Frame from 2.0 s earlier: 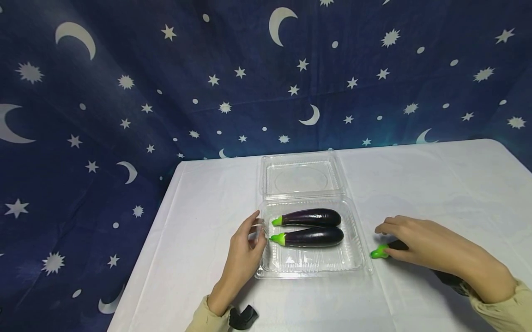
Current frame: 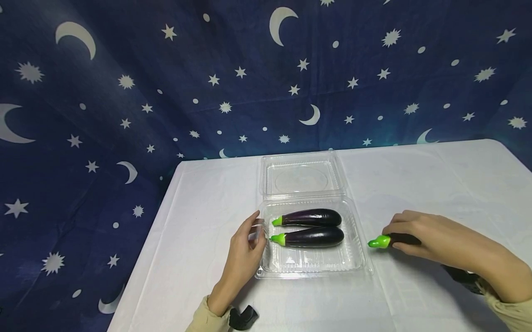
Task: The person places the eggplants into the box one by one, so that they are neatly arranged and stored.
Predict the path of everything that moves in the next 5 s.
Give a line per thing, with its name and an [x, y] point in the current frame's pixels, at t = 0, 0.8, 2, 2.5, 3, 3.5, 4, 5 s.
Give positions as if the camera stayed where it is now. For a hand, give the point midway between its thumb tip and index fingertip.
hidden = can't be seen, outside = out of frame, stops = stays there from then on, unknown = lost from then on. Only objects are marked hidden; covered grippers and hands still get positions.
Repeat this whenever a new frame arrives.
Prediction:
purple eggplant with green stem: [404, 240] [396, 230] [363, 223] [350, 225] [341, 230] [332, 236] [322, 240] [312, 246]
right hand: [392, 245] [383, 236] [349, 225] [336, 228] [326, 233] [318, 240] [308, 241] [295, 250]

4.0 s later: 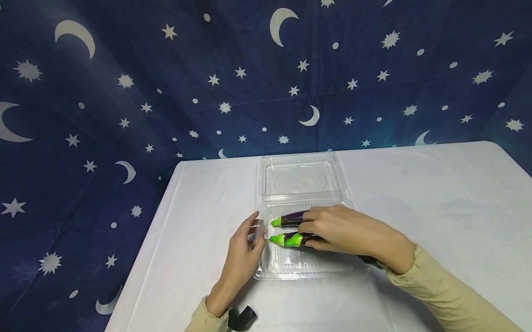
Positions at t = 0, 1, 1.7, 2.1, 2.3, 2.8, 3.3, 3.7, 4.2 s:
purple eggplant with green stem: [322, 241] [311, 247] [311, 253] [311, 256] [312, 257] [312, 258] stops
right hand: [307, 242] [295, 250] [293, 256] [295, 259] [296, 261] [297, 262] [297, 263] [297, 263] [300, 258]

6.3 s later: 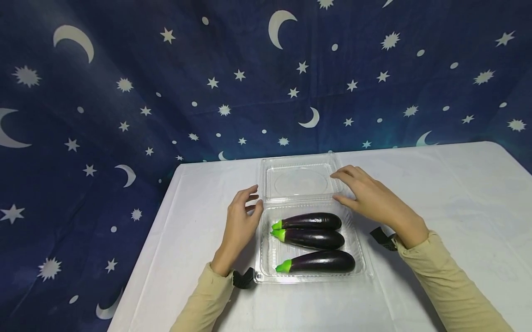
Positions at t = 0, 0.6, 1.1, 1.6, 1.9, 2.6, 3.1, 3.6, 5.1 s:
right hand: [335, 187] [340, 181] [343, 181] [345, 182] [343, 183] [342, 185] [342, 184] [342, 184] [349, 177]

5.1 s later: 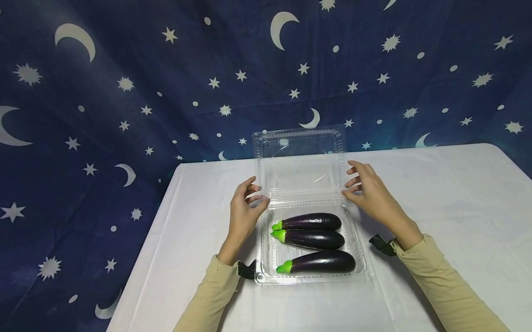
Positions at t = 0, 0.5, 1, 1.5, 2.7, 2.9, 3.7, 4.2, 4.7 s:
clear plastic clamshell box: [307, 207] [307, 206] [307, 206] [308, 207] [309, 215] [309, 218] [311, 233] [312, 235] [313, 240]
left hand: [263, 189] [263, 191] [262, 192] [262, 194] [262, 199] [262, 200] [262, 205] [259, 209] [256, 212]
right hand: [350, 177] [351, 177] [352, 179] [352, 182] [354, 195] [355, 197] [354, 199] [355, 199] [358, 203]

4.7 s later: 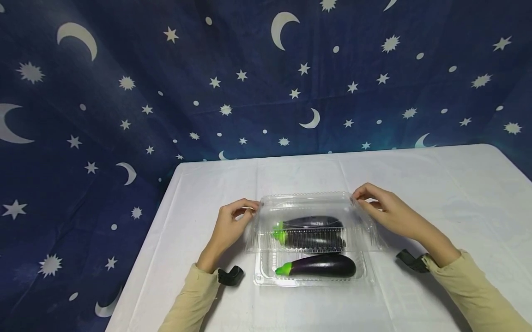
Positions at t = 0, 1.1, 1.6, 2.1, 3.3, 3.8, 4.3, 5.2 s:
left hand: [256, 211] [261, 216] [261, 217] [261, 218] [258, 240] [257, 255] [260, 257] [261, 259]
right hand: [358, 202] [365, 220] [365, 229] [366, 240] [365, 236] [367, 235] [366, 237] [367, 245]

